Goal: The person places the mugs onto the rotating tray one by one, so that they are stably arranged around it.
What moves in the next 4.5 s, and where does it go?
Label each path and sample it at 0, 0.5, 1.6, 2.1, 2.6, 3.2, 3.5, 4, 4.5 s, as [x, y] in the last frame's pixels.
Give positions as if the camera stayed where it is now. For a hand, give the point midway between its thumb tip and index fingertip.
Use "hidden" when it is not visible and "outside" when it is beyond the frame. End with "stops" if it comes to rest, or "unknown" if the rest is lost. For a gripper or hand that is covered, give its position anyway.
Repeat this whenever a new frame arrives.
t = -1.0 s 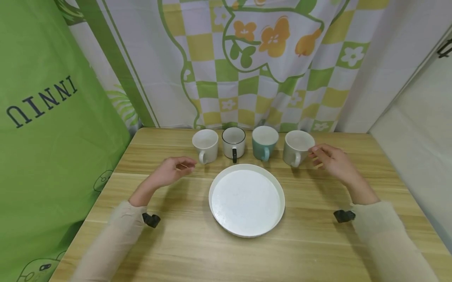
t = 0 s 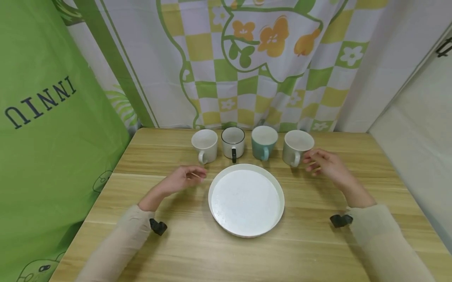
left hand: [208, 176] [212, 179] [216, 183] stops

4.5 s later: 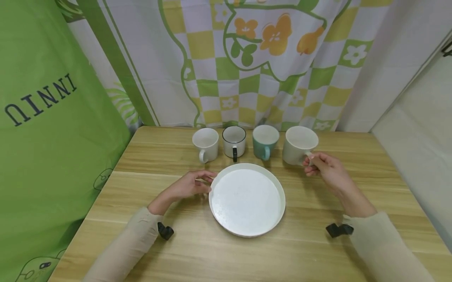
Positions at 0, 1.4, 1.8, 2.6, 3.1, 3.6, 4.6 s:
large white mug: [300, 146] [283, 150] [276, 153] [257, 162] [245, 167] [235, 171] [228, 173]
right hand: [308, 158] [297, 167] [292, 170] [275, 178] [263, 182] [253, 184] [246, 187]

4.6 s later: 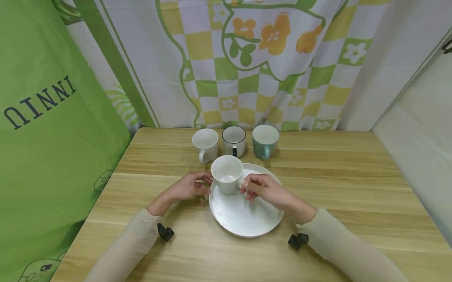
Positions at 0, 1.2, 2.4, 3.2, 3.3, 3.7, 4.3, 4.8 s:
right hand: [246, 187] [252, 168] [253, 161] [264, 159] [265, 158] [268, 155] [274, 151] [272, 151]

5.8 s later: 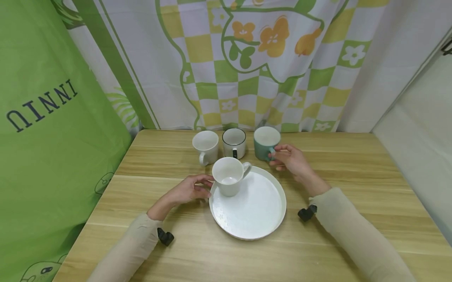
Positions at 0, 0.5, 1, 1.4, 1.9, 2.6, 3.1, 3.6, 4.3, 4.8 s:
right hand: [276, 151] [275, 151] [273, 153] [272, 153] [272, 154] [272, 154] [273, 154] [276, 155] [278, 157] [279, 162]

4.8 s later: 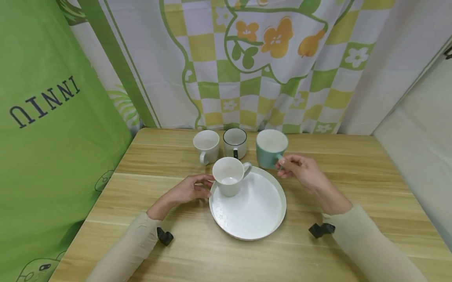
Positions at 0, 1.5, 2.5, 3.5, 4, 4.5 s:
teal mug: [271, 149] [266, 171] [262, 177] stops
right hand: [280, 163] [283, 187] [281, 193] [282, 185] [283, 177] [284, 173]

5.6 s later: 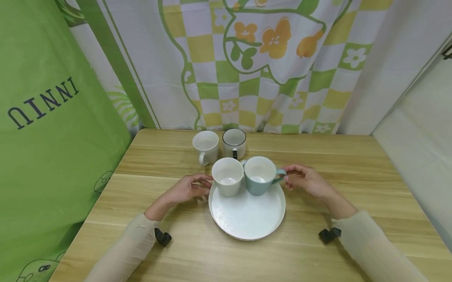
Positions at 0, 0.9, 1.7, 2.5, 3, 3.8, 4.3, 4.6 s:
left hand: [215, 185] [203, 168] [201, 160] [205, 158] stops
right hand: [285, 174] [290, 183] [286, 193] stops

